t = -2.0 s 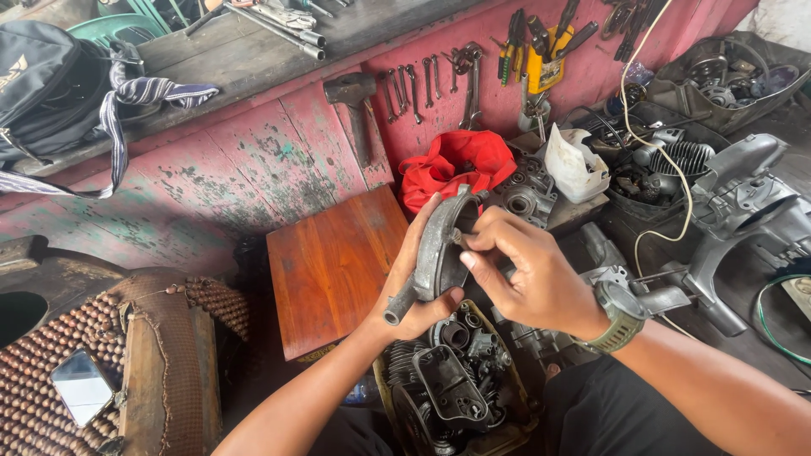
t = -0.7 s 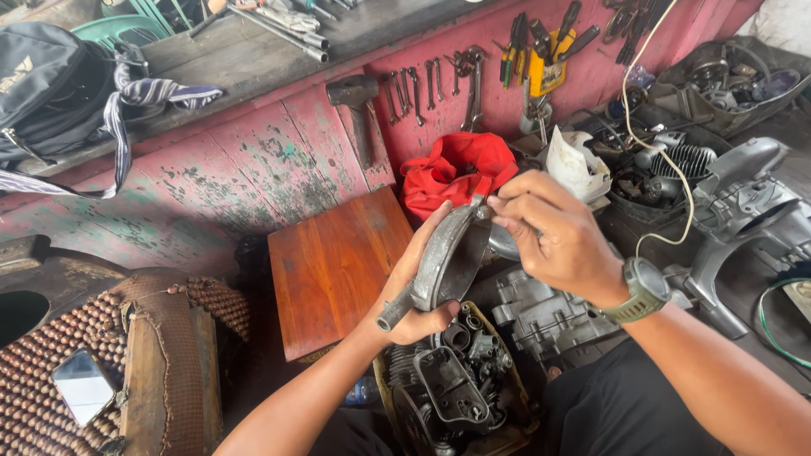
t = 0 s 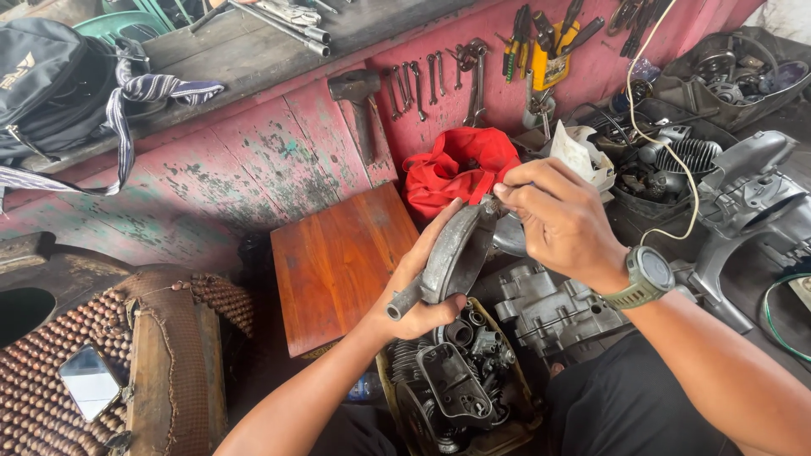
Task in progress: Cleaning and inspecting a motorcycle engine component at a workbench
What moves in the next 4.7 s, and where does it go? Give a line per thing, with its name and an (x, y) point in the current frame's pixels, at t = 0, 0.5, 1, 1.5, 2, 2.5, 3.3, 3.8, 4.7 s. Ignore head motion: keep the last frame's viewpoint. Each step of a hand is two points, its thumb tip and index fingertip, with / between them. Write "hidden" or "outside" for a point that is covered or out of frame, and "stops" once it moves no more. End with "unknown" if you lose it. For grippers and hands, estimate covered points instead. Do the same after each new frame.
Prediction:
round gray metal engine cover: (457, 253) (458, 254) (458, 254) (460, 254) (460, 254) (460, 254) (483, 270) (483, 294) (472, 272)
small gray piece of sandpaper: (492, 203) (488, 207) (488, 200) (489, 204) (503, 205) (491, 209) (512, 210) (480, 246) (488, 205)
left hand: (467, 303)/(456, 200) (469, 304)/(457, 202) (465, 302)/(456, 201) (464, 302)/(456, 199) (470, 300)/(460, 202) (469, 294)/(458, 199) (488, 358)/(466, 199) (431, 234)/(504, 245) (425, 233)/(498, 231)
right hand: (508, 190)/(507, 207) (506, 196)/(502, 216) (505, 189)/(505, 206) (502, 190)/(503, 211) (507, 205)/(493, 221) (513, 207)/(494, 219) (502, 203)/(500, 198) (465, 237)/(468, 231) (495, 207)/(497, 195)

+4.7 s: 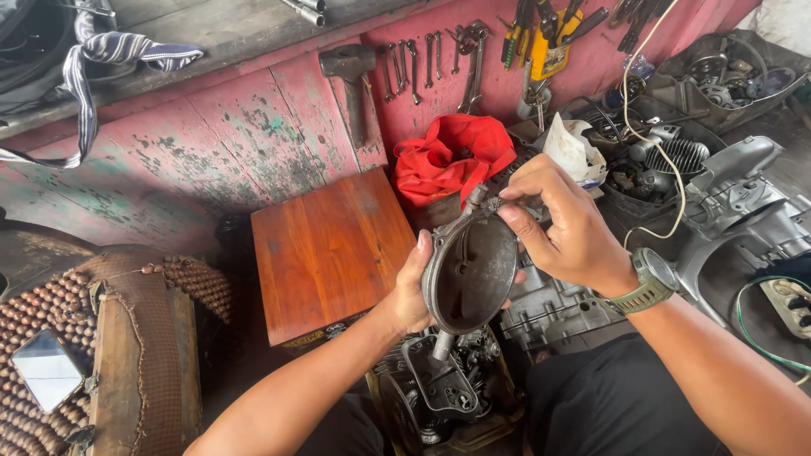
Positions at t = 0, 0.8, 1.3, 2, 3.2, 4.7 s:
small gray piece of sandpaper: (495, 204) (486, 219) (490, 215) (482, 214) (479, 227) (486, 213)
left hand: (424, 229)/(499, 229) (438, 242)/(495, 241) (442, 241)/(496, 245) (446, 230)/(493, 248) (441, 228)/(483, 230) (446, 224)/(486, 256)
right hand: (503, 206)/(505, 194) (492, 215)/(493, 227) (491, 209)/(500, 224) (487, 209)/(495, 221) (478, 233)/(494, 243) (485, 217)/(482, 204)

